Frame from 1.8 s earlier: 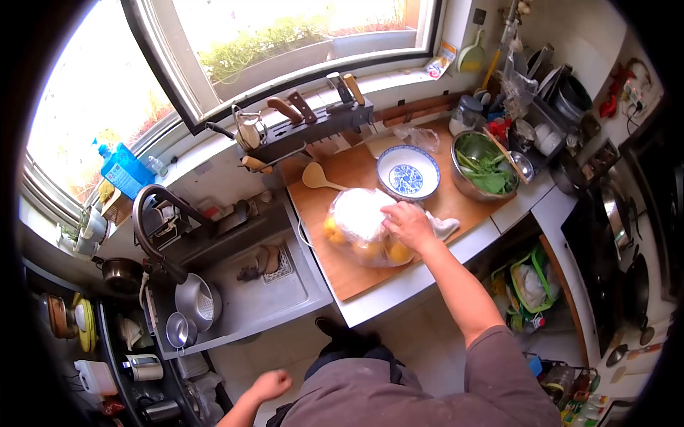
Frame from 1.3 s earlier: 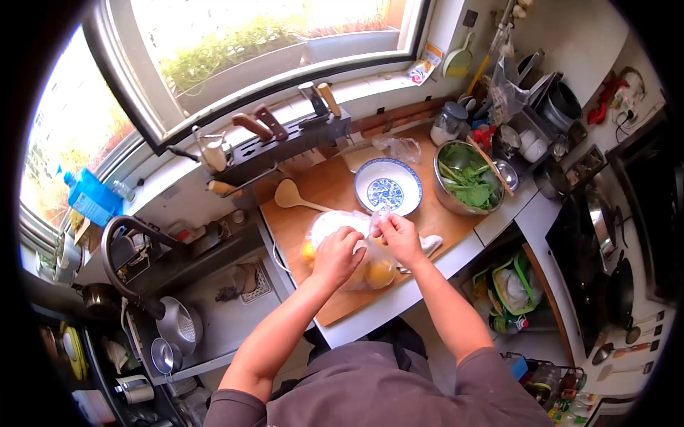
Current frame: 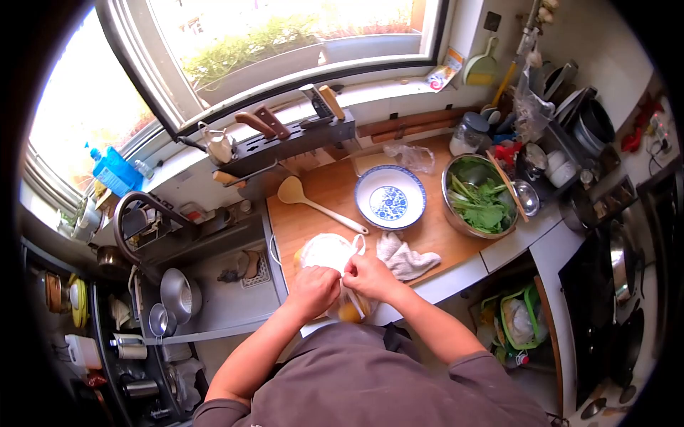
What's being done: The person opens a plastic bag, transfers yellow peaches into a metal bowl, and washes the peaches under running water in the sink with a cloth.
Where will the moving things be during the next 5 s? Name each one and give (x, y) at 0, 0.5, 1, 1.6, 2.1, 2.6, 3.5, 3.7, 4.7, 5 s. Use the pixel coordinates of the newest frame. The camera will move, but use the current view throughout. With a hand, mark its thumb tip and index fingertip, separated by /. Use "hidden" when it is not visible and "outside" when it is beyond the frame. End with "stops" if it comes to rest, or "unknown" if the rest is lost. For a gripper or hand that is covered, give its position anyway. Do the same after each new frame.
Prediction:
clear plastic carrier bag: (337, 275) (340, 274) (336, 274) (335, 275) (332, 277) (340, 277) (333, 270) (319, 267) (331, 263) (317, 260)
small bag of white food: (326, 254) (328, 250) (329, 250) (329, 248) (326, 247) (325, 277) (320, 261) (312, 258) (324, 263) (361, 268)
yellow peach: (354, 309) (354, 307) (353, 308) (353, 307) (354, 306) (356, 302) (367, 288) (358, 287) hidden hidden
left hand: (337, 282)/(336, 279) (341, 276)/(338, 272) (342, 279)/(338, 271) (333, 271)/(337, 272) (329, 271)/(333, 254) (301, 257)/(304, 249) (243, 273)/(246, 258) (257, 267)/(265, 239) (284, 257)/(266, 220) (291, 252)/(271, 215)
right hand: (346, 277)/(350, 274) (347, 273)/(351, 271) (347, 270)/(350, 270) (347, 267)/(352, 269) (349, 267)/(353, 266) (359, 259)/(370, 257) (422, 227)/(423, 213) (342, 249)/(335, 243) (329, 260)/(332, 256) (387, 259)/(389, 253)

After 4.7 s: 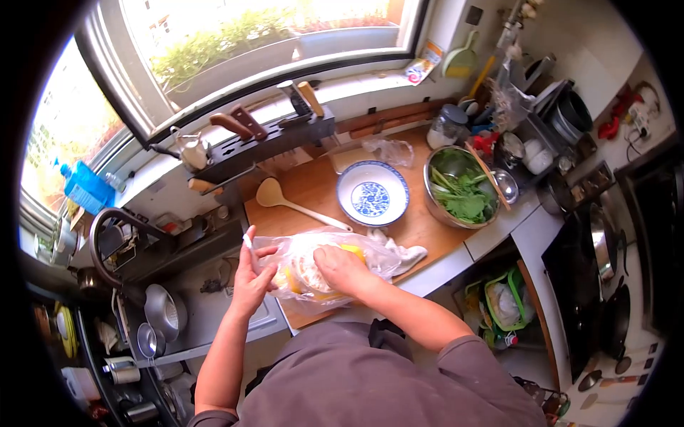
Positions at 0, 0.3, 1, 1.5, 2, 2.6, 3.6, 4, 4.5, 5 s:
clear plastic carrier bag: (321, 267) (306, 265) (329, 270) (321, 272) stops
small bag of white food: (313, 267) (361, 272) (522, 220) (518, 217) stops
metal colander bowl: (165, 312) (165, 312) (165, 312) (165, 312) (165, 312) (163, 310) (199, 277) (263, 259) (309, 258) (285, 254)
yellow peach: hidden hidden (348, 258) (348, 258) (348, 258) (348, 258) (345, 257) (356, 245) (382, 217) (299, 259)
left hand: (275, 267)/(251, 229) (282, 261)/(257, 224) (288, 268)/(265, 240) (246, 290)/(251, 282) (188, 320)/(199, 323) (174, 320)/(181, 321) (198, 330)/(200, 326) (237, 330)/(235, 306) (275, 310)/(279, 291) (258, 306)/(265, 292)
right hand: (319, 264)/(322, 260) (386, 261)/(387, 255) (531, 218)/(532, 215) (520, 219)/(524, 216) (432, 260)/(426, 258) (402, 274)/(397, 270) (350, 266)/(336, 246) (347, 286)/(336, 250) (379, 245)/(388, 192) (345, 233)/(346, 220)

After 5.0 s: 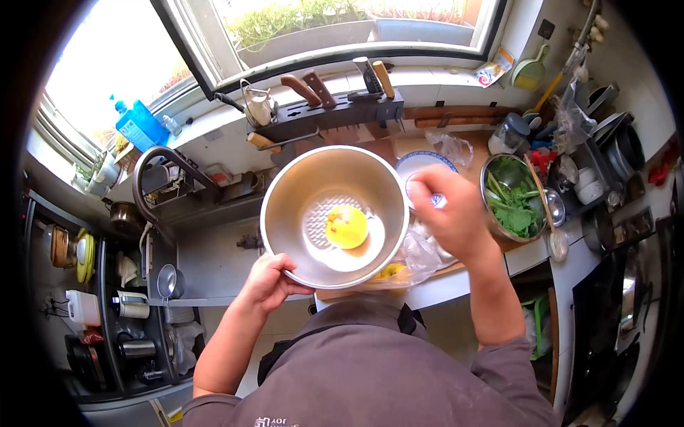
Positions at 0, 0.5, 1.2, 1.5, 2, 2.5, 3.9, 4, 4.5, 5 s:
clear plastic carrier bag: (417, 256) (417, 256) (417, 256) (417, 256) (417, 256) (391, 260) (447, 256) (445, 260) (438, 265) (440, 257)
metal colander bowl: (335, 217) (305, 211) (331, 222) (338, 230) (328, 221) (300, 200) (331, 224) stops
yellow peach: (346, 226) (298, 240) (318, 249) (325, 256) (324, 242) (298, 221) (333, 243) stops
yellow peach: hidden (344, 278) (345, 220) (356, 230) (355, 213) (326, 191) (355, 217) stops
yellow peach: (362, 235) (362, 235) (362, 235) (362, 235) (362, 235) (362, 235) (362, 235) (362, 235) (362, 235) (378, 245)
yellow peach: (391, 272) (391, 272) (391, 272) (395, 273) (402, 275) (409, 277) hidden hidden hidden hidden
left hand: (293, 264)/(304, 253) (273, 264)/(280, 253) (293, 271)/(300, 257) (299, 272)/(302, 256) (291, 266)/(292, 250) (268, 246)/(271, 236) (410, 273)/(409, 269) (405, 270)/(404, 265) (406, 296)/(397, 271) (417, 294)/(413, 253)
right hand: (402, 205)/(404, 193) (348, 288)/(358, 264) (360, 245)/(352, 196) (375, 224)/(372, 203) (381, 258)/(379, 246) (424, 277)/(427, 275) (424, 265)/(425, 261) (422, 267)/(429, 266) (420, 276)/(422, 261) (413, 256)/(415, 251)

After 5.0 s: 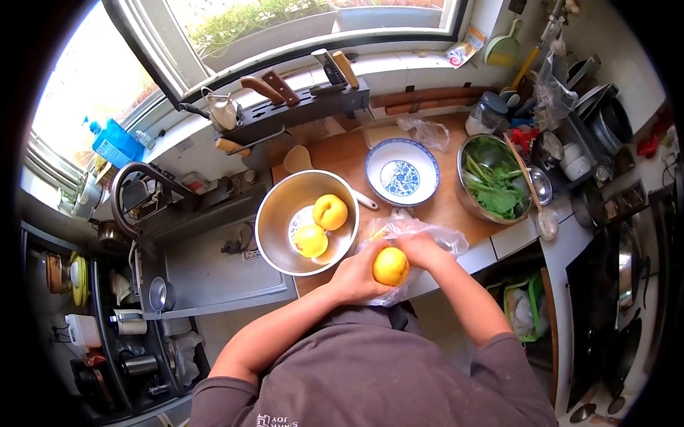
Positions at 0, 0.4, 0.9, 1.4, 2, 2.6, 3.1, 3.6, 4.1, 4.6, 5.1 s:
clear plastic carrier bag: (417, 248) (414, 248) (385, 266) (375, 255) (371, 262) (377, 250) (384, 249) (373, 254) (397, 258) (439, 244) (596, 203)
yellow peach: (383, 243) (388, 252) (393, 262) (385, 233) (297, 195) (304, 194) stops
yellow peach: (390, 266) (365, 247) (327, 235) (301, 228) (285, 214) (287, 220) stops
yellow peach: hidden hidden hidden hidden hidden (380, 268) (380, 268) (378, 265) (318, 236) (330, 238) (330, 241)
left hand: (395, 288)/(387, 245) (379, 272)/(353, 225) (341, 252)/(312, 219) (314, 239)/(283, 217) (298, 225)/(270, 209) (315, 221)/(312, 202) (367, 278)/(366, 276) (380, 286)/(387, 242) (341, 263)/(316, 214) (334, 255)/(324, 218) (265, 251)/(253, 253)
right hand: (390, 248)/(393, 243) (365, 250)/(367, 243) (370, 263)/(386, 260) (376, 248)/(391, 228) (304, 211)/(294, 178) (362, 178)/(362, 179) (401, 278)/(402, 272) (383, 260)/(384, 258) (406, 282)/(409, 251) (481, 265)/(479, 264) (587, 219)/(588, 225)

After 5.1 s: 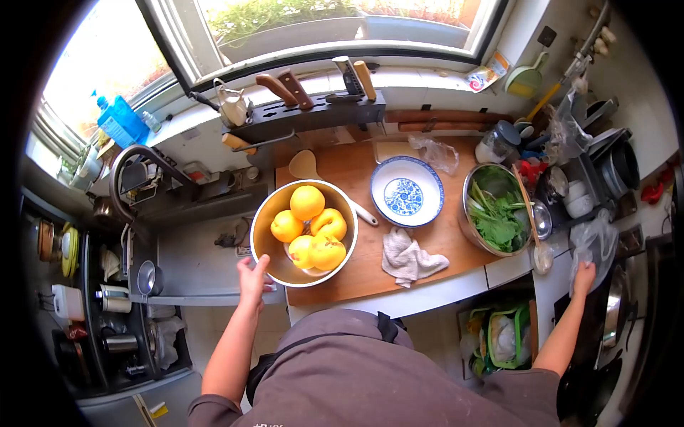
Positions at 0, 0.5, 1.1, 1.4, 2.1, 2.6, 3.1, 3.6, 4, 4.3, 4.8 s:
clear plastic carrier bag: (593, 246) (568, 266) stops
metal colander bowl: (305, 233) (299, 241) (200, 282) (175, 279) (203, 264) (196, 257) (204, 257) (212, 259) stops
yellow peach: (302, 252) (300, 262) (200, 301) (176, 295) (209, 275) (206, 268) (206, 268) hidden hidden hidden hidden
yellow peach: (329, 225) (322, 231) (213, 272) (188, 269) (220, 256) (220, 249) stops
yellow peach: (307, 203) (297, 210) (197, 253) (177, 253) (208, 246) (202, 240) stops
yellow peach: (286, 226) (281, 237) (190, 278) (170, 276) (199, 264) (194, 257) (194, 257) (194, 257) hidden hidden hidden
yellow peach: (327, 253) (325, 258) (221, 294) (193, 291) (221, 271) (215, 264) (215, 264) (198, 264) (176, 259) stops
left hand: (261, 256)/(248, 255) (280, 284)/(284, 282) (201, 317)/(208, 314) (180, 309)/(187, 306) (198, 348)/(199, 352) (194, 331)/(195, 337) (196, 278)/(201, 281) (184, 269)/(189, 272) (171, 250)/(177, 249) (171, 251)/(177, 247) (167, 250)/(171, 247)
right hand: (581, 260)/(582, 265) (546, 235)/(544, 231) (233, 288)/(240, 283) (209, 282)/(211, 280) (233, 265)/(236, 264) (216, 193)/(237, 181) (223, 188)/(225, 174) (203, 276)/(202, 252) (173, 265)/(182, 248) (177, 246)/(183, 244) (175, 249)/(180, 247)

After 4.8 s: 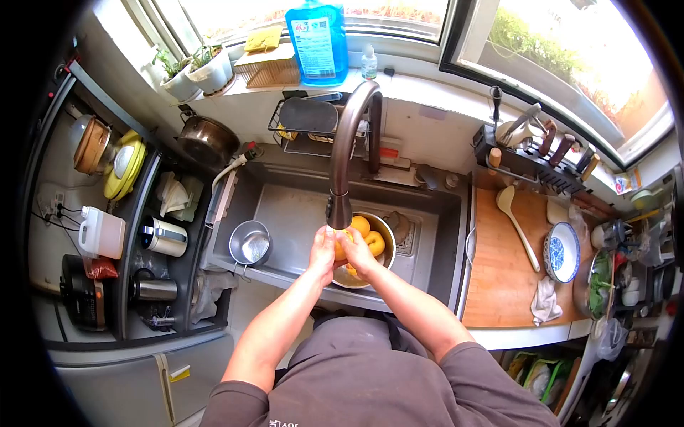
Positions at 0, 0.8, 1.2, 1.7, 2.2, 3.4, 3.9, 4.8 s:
left hand: (332, 230)/(328, 226) (329, 229)/(339, 231) (357, 243)/(349, 228) (340, 227)/(341, 227) (354, 232)/(348, 228) (351, 247)/(350, 229) (342, 238)/(346, 229) (346, 238)/(348, 227)
right hand: (341, 232)/(340, 229) (349, 236)/(352, 226) (356, 225)/(341, 239) (355, 220)/(342, 236) (355, 219)/(342, 232) (363, 226)/(342, 238) stops

